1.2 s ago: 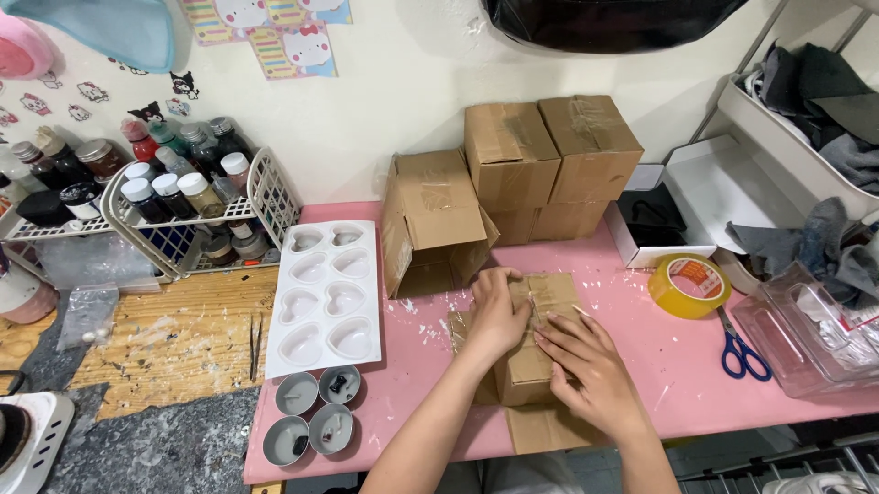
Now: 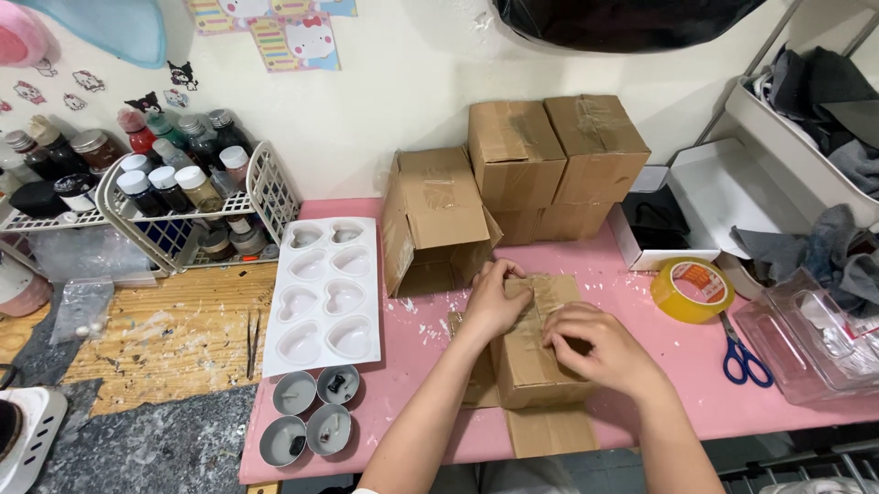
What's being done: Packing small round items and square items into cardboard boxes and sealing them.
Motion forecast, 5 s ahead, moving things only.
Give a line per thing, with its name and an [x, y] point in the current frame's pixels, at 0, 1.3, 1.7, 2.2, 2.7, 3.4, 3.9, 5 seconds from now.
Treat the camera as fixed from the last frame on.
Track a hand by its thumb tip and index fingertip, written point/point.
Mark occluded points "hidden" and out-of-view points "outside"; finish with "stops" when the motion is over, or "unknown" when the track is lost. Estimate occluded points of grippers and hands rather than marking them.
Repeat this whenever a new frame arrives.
small brown cardboard box: [538, 346] [542, 352] [541, 351] [542, 355] [547, 352] [551, 347] [580, 326] [544, 331]
left hand: [529, 296]/[518, 276] [534, 301]/[527, 279] [527, 296]/[528, 275] [528, 298]/[528, 278] [528, 296]/[529, 277] [529, 290]/[521, 268] [540, 302]/[535, 279] [490, 335]/[476, 304]
right hand: [555, 344]/[551, 342] [540, 363]/[543, 333] [551, 334]/[556, 315] [557, 345]/[553, 324] [566, 330]/[556, 322] [568, 409]/[563, 344] [600, 405]/[641, 329] [595, 349]/[604, 325]

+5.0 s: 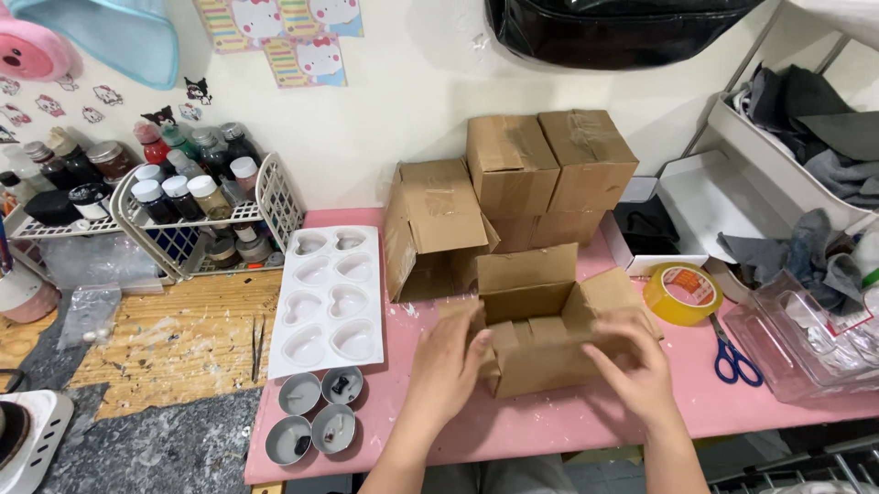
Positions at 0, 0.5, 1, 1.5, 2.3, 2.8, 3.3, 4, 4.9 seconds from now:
small brown cardboard box: [541, 333] [538, 342] [539, 336] [549, 349] [548, 332] [547, 327] [555, 313] [579, 288] [579, 288]
small black paper bag: [644, 225] [644, 225] [644, 225] [644, 225] [644, 225] [645, 228] [677, 206] [455, 344] hidden
left hand: [489, 336]/[476, 307] [530, 404]/[496, 361] [523, 398]/[514, 378] [523, 410]/[509, 391] [535, 389]/[526, 360] [530, 380]/[522, 353] [546, 366]/[533, 336] [503, 463]/[505, 410] [328, 258]/[310, 236]
right hand: [589, 352]/[598, 328] [609, 360]/[597, 320] [571, 322]/[561, 264] [566, 312]/[567, 280] [585, 270]/[584, 262] [653, 245]/[642, 234] [687, 221]/[692, 205] [484, 366]/[464, 358] [348, 231]/[365, 223]

